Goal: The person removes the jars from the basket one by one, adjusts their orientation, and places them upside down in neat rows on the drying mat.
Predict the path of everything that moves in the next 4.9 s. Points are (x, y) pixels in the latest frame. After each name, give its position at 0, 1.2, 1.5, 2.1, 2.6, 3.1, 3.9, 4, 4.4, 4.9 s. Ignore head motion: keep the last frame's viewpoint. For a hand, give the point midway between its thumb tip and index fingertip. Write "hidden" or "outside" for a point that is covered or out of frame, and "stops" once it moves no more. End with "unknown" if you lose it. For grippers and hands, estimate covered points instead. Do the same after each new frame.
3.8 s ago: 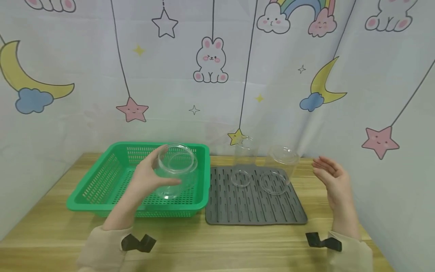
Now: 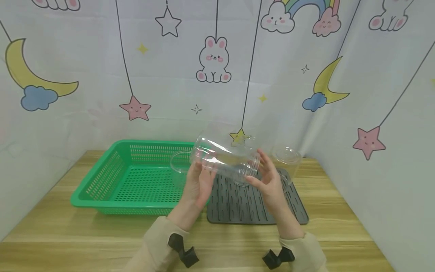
tall clear plastic jar: (226, 159) (237, 157) (242, 156) (259, 164) (275, 177) (282, 188) (288, 194) stops
left hand: (197, 150) (210, 147) (215, 145) (242, 154) (264, 167) (276, 178) (282, 182) (282, 182) (284, 181) (287, 180)
right hand: (248, 163) (259, 159) (277, 153) (308, 158) (301, 177) (299, 190) (297, 193) stops

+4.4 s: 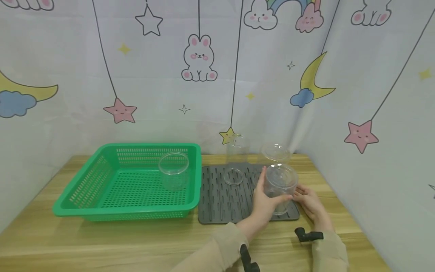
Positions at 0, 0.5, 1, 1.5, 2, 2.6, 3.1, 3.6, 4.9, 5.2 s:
left hand: (273, 178) (276, 177) (276, 176) (276, 176) (270, 169) (244, 157) (191, 136) (167, 140) (163, 168) (165, 166)

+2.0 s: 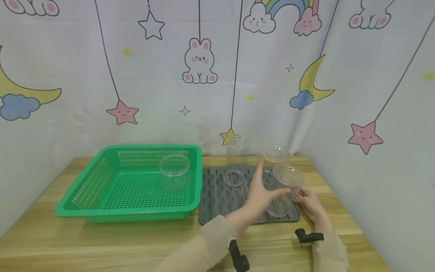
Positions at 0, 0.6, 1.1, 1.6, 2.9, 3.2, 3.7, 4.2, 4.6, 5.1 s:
short wide clear plastic jar: (175, 173) (175, 173) (175, 173) (175, 173) (175, 173) (176, 173) (176, 173) (173, 171) (169, 165) (164, 156)
left hand: (270, 171) (244, 158) (191, 138) (168, 141) (163, 169) (166, 167) (169, 166) (169, 162) (164, 156) (159, 148)
right hand: (287, 191) (285, 191) (285, 192) (282, 191) (286, 192) (285, 192) (283, 191) (284, 191) (285, 191) (294, 185)

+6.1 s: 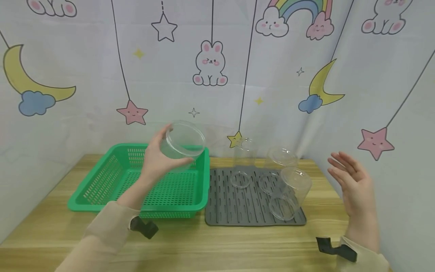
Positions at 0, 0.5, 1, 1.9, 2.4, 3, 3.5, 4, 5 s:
short wide clear plastic jar: (181, 145) (207, 160) (224, 178) (231, 180) (233, 174) (240, 169) (235, 167) stops
left hand: (179, 142) (207, 160) (225, 178) (232, 183) (223, 172) (200, 164) (215, 173) (218, 174) (217, 167)
right hand: (329, 159) (295, 157) (245, 172) (234, 176) (241, 172) (253, 165) (250, 165) (246, 166) (246, 165)

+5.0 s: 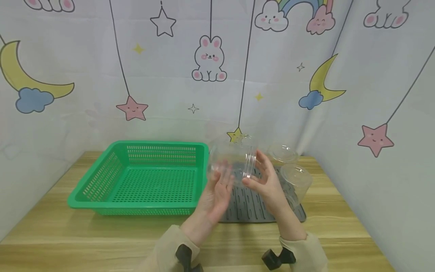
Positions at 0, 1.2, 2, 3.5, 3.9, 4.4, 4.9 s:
short wide clear plastic jar: (233, 164) (240, 174) (244, 185) (246, 189) stops
left hand: (216, 164) (231, 169) (237, 180) (239, 184) (238, 183) stops
right hand: (245, 162) (274, 153) (298, 150) (295, 190) stops

